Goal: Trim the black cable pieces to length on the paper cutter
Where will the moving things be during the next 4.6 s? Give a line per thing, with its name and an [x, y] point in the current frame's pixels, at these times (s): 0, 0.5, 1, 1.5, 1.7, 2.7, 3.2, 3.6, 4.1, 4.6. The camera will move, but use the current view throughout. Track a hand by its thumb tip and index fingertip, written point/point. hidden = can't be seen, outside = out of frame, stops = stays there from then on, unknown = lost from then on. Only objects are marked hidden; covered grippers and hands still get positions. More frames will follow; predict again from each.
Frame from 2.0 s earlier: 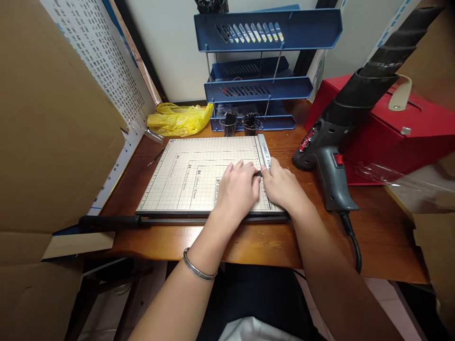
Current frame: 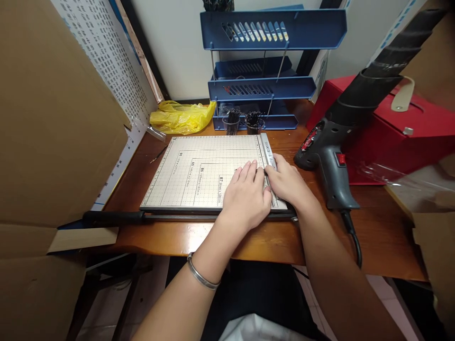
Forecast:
right hand: [269, 166]/[266, 159] [272, 163]/[267, 157] [262, 166]/[266, 163] [261, 165]/[266, 162] [265, 165]/[266, 162] [268, 173]/[265, 174] [267, 169]/[267, 164] [274, 166]/[263, 166] [274, 165]/[264, 166] [275, 162]/[265, 160]

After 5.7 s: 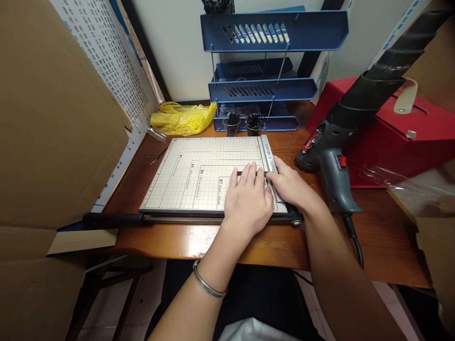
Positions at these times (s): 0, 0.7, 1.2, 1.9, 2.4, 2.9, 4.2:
left hand: [269, 186]/[261, 168] [269, 187]/[261, 166] [269, 187]/[262, 169] [269, 187]/[263, 170] [264, 180]/[261, 164] [258, 169]/[259, 172] [256, 151]/[252, 155]
right hand: [267, 170]/[261, 160] [267, 168]/[266, 165] [269, 170]/[264, 169] [273, 163]/[266, 160] [273, 162]/[266, 160] [274, 160]/[268, 158] [268, 155]/[271, 150]

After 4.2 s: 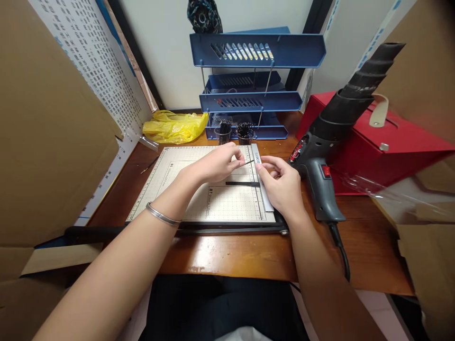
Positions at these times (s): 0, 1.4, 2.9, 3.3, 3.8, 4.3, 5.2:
single thin black cable piece: [244, 165] [243, 176] [239, 184] [237, 187] stops
left hand: [244, 162]/[241, 165] [237, 175]/[238, 183] [235, 184]/[235, 188] [236, 188]/[233, 196] [232, 188]/[233, 194] stops
right hand: [256, 165]/[260, 160] [245, 179]/[245, 182] [243, 186]/[243, 192] [241, 188]/[241, 197] [244, 186]/[249, 198] [242, 187]/[246, 198] [239, 190]/[240, 192]

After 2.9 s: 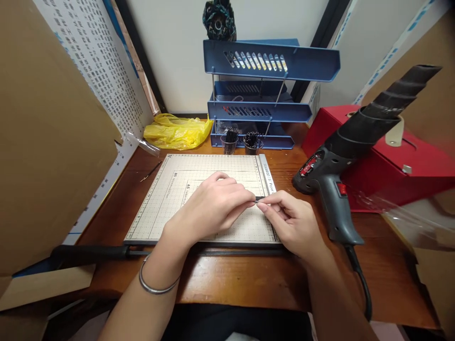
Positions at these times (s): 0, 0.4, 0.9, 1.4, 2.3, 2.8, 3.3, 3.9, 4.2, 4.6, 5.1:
single thin black cable piece: [255, 202] [254, 206] [254, 208] [253, 207] [251, 207] [252, 207] [252, 204] [260, 208] [264, 205] [265, 205] [254, 208]
left hand: [252, 203]/[250, 206] [254, 208]/[249, 215] [250, 208]/[250, 214] [248, 207]/[250, 211] [247, 208]/[249, 212] [250, 210]/[252, 214] [248, 205]/[250, 208] [257, 209]/[252, 212] [260, 204]/[255, 208] [262, 204]/[257, 205] [248, 204]/[244, 207]
right hand: [260, 205]/[259, 211] [258, 207]/[257, 217] [262, 206]/[267, 219] [260, 206]/[264, 218] [255, 209]/[256, 211] [257, 207]/[257, 211] [258, 206]/[253, 205] [285, 191]/[278, 179] [284, 194]/[278, 185] [275, 197]/[273, 181] [270, 199]/[270, 179]

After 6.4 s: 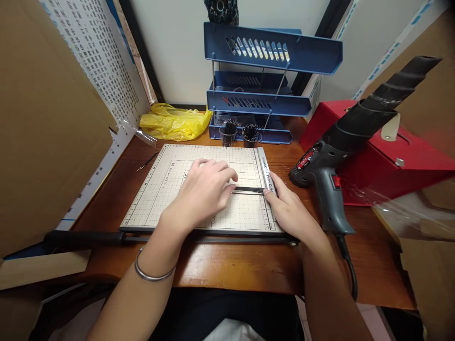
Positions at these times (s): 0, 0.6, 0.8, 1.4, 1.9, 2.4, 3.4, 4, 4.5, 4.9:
left hand: [234, 185]/[235, 186] [232, 190]/[230, 189] [232, 189]/[230, 189] [256, 197]/[256, 187] [252, 191]/[251, 189] [251, 190]/[250, 191] [285, 236]/[262, 190] [291, 242]/[262, 190] [297, 252]/[266, 190] [303, 254]/[268, 184]
right hand: [265, 187]/[266, 170] [263, 191]/[268, 172] [263, 191]/[268, 171] [264, 189]/[268, 171] [264, 195]/[259, 183] [264, 193]/[261, 189] [268, 194]/[262, 184] [275, 185]/[269, 182] [269, 183]/[267, 174] [266, 180]/[266, 170]

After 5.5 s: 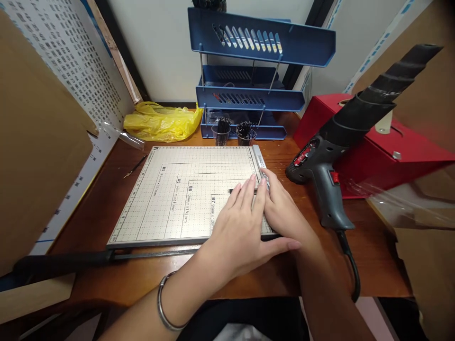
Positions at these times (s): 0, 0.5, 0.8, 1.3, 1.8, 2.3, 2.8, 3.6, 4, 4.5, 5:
left hand: [302, 248]/[262, 183] [284, 237]/[253, 191] [284, 243]/[252, 190] [284, 236]/[254, 190] [282, 234]/[254, 189] [282, 236]/[254, 190] [281, 237]/[253, 191] [275, 231]/[253, 188] [229, 181]/[231, 187] [241, 194]/[240, 191] [247, 192]/[244, 195]

